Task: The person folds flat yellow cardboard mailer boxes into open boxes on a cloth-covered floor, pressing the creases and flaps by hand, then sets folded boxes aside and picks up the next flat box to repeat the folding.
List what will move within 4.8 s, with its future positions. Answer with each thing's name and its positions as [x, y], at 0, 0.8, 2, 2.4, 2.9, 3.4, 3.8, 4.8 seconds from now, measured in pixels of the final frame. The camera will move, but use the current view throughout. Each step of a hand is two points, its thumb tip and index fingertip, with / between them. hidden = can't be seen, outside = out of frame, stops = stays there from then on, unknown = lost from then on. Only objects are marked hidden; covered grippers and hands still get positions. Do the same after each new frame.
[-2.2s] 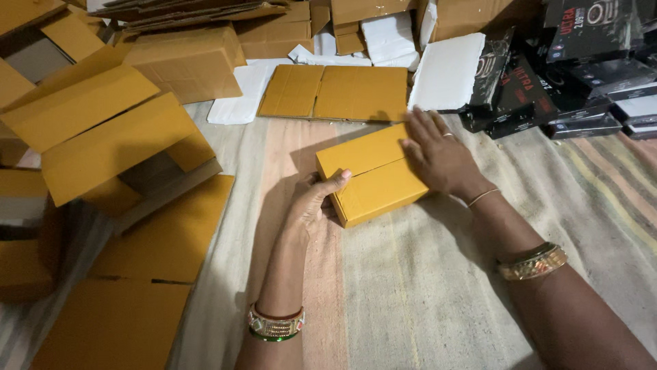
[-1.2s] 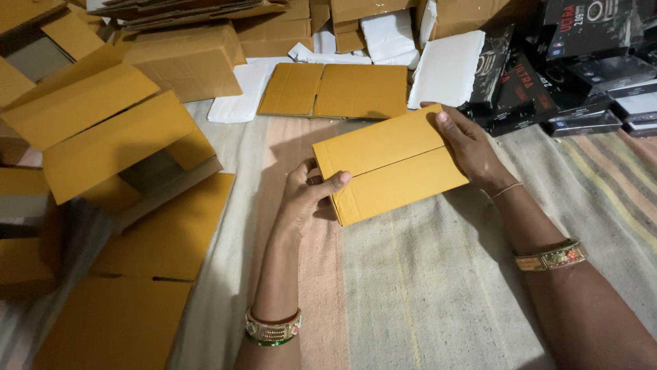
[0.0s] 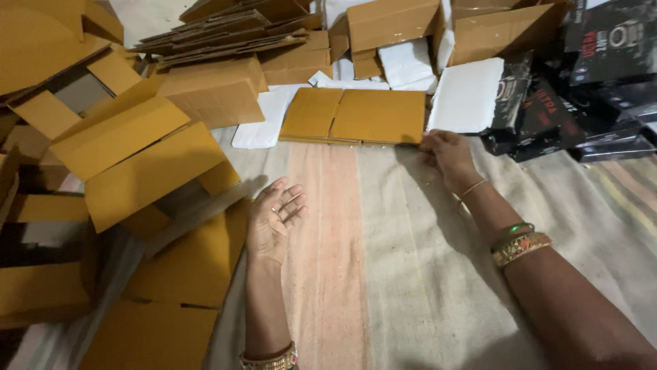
yellow cardboard mailer box: [354, 115] [360, 133] [424, 197] [421, 202] [429, 204] [420, 202] [417, 202] [421, 217]
left hand: [276, 188]/[285, 182] [302, 184]/[286, 171] [332, 202]/[329, 169] [378, 210]/[350, 178] [380, 225]/[375, 208] [365, 219]/[366, 220] [359, 209]/[345, 227] [359, 214]/[346, 207]
right hand: [415, 124]/[413, 126] [460, 150]/[459, 161] [512, 142]/[497, 145] [468, 175]/[463, 155] [562, 151]/[459, 178] [512, 150]/[479, 172] [483, 160]/[479, 167] [462, 177]/[451, 158]

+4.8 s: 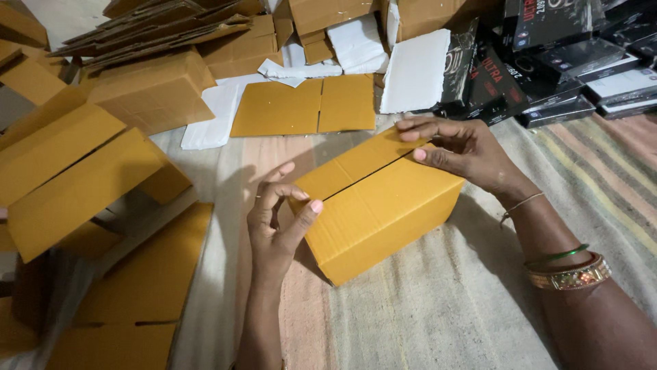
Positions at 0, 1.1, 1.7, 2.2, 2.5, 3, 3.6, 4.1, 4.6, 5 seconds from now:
yellow cardboard mailer box: [378, 200] [378, 202] [379, 197] [375, 204] [370, 204] [360, 194] [371, 200] [363, 196] [372, 197] [377, 194]
left hand: [318, 205]/[304, 199] [326, 203]/[314, 189] [326, 205]/[314, 191] [322, 204]/[314, 190] [320, 205]/[313, 190] [389, 196]/[369, 159] [404, 239]/[329, 152] [388, 246]/[311, 160] [401, 240]/[314, 168] [403, 241]/[314, 167]
right hand: [416, 155]/[404, 137] [417, 152]/[404, 136] [336, 229]/[322, 184] [395, 165]/[384, 133] [401, 156]/[395, 127] [386, 165]/[380, 137] [391, 163]/[391, 125] [358, 196]/[345, 157] [351, 172]/[349, 134] [396, 137]/[398, 107]

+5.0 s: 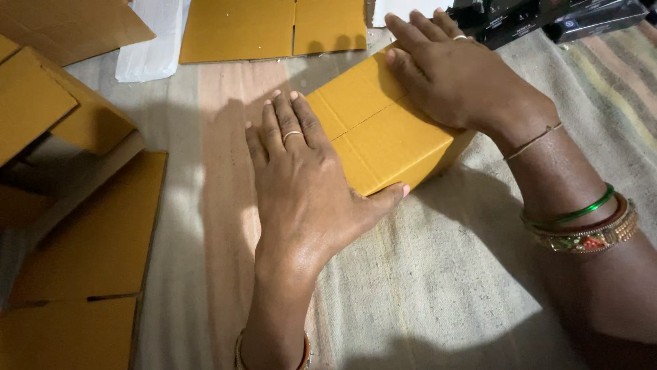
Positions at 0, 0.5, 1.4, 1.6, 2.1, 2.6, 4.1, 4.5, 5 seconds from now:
left hand: [400, 188]/[290, 101] [399, 195]/[301, 96] [393, 189]/[298, 92] [397, 189]/[300, 89] [394, 193]/[306, 89] [395, 188]/[306, 87] [386, 193]/[277, 99] [394, 189]/[308, 106] [382, 209]/[283, 101]
right hand: [394, 58]/[397, 17] [336, 134]/[321, 81] [398, 58]/[398, 13] [384, 75]/[379, 30] [348, 117]/[331, 68] [401, 61]/[387, 24] [393, 76]/[381, 32] [339, 144]/[314, 90] [391, 81]/[393, 30]

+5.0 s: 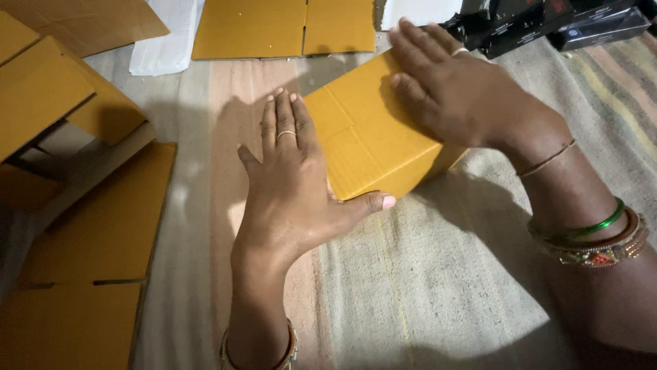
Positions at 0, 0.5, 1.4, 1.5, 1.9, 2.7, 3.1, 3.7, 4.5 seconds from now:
yellow cardboard mailer box: [372, 134] [371, 132] [375, 134] [375, 133] [376, 134] [373, 137] [378, 129] [356, 64] [372, 118]
left hand: [384, 207]/[292, 97] [387, 208]/[293, 98] [350, 136]/[284, 102] [338, 132]/[286, 99] [335, 137]/[306, 96] [302, 135]/[264, 123] [310, 123]/[311, 113] [321, 134]/[283, 93] [326, 171]/[324, 167]
right hand: [398, 82]/[401, 33] [372, 110]/[358, 61] [411, 70]/[411, 23] [414, 74]/[412, 28] [348, 134]/[328, 82] [414, 74]/[419, 29] [424, 70]/[415, 72] [438, 78]/[441, 61] [464, 109]/[430, 98]

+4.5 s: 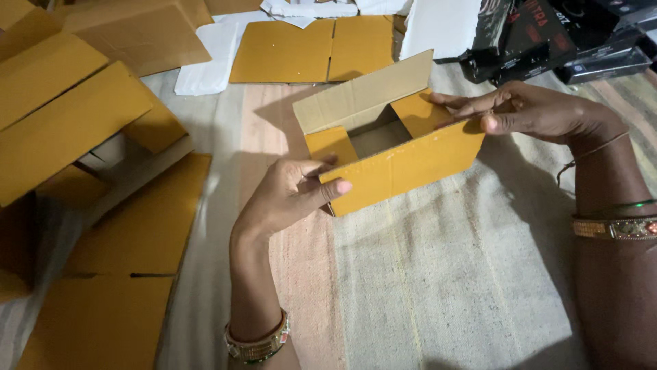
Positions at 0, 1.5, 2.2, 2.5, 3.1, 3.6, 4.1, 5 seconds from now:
yellow cardboard mailer box: [388, 139] [394, 153] [384, 151] [384, 158] [384, 157] [386, 154] stops
left hand: [344, 186]/[342, 182] [332, 165]/[324, 143] [367, 153]/[348, 128] [376, 133]/[357, 102] [385, 132]/[354, 97] [364, 137]/[340, 106] [367, 134]/[335, 105] [367, 142]/[345, 110]
right hand: [475, 134]/[443, 123] [451, 126]/[433, 99] [395, 138]/[399, 100] [382, 132]/[380, 95] [389, 116]/[385, 82] [371, 146]/[355, 111] [377, 111]/[374, 93] [370, 135]/[359, 104]

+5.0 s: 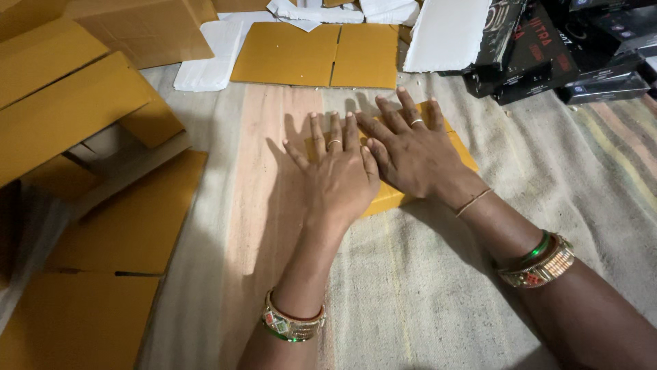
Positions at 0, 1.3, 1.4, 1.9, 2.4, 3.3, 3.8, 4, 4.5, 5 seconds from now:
yellow cardboard mailer box: [388, 161] [377, 146] [380, 144] [377, 152] [377, 145] [370, 142] [368, 146] [371, 148] [391, 152] [390, 149]
left hand: [367, 149]/[346, 116] [344, 144]/[303, 121] [342, 149]/[316, 128] [339, 171]/[330, 145] [385, 185]/[323, 85] [393, 189]/[376, 87] [360, 184]/[304, 104] [343, 160]/[322, 126] [350, 152]/[346, 147] [349, 158]/[343, 149]
right hand: [370, 143]/[361, 111] [431, 87]/[430, 90] [436, 79]/[426, 83] [430, 84]/[413, 83] [427, 82]/[416, 83] [420, 83]/[410, 85] [426, 84]/[414, 85] [428, 83]/[418, 84] [383, 120]/[376, 85] [372, 125]/[362, 92]

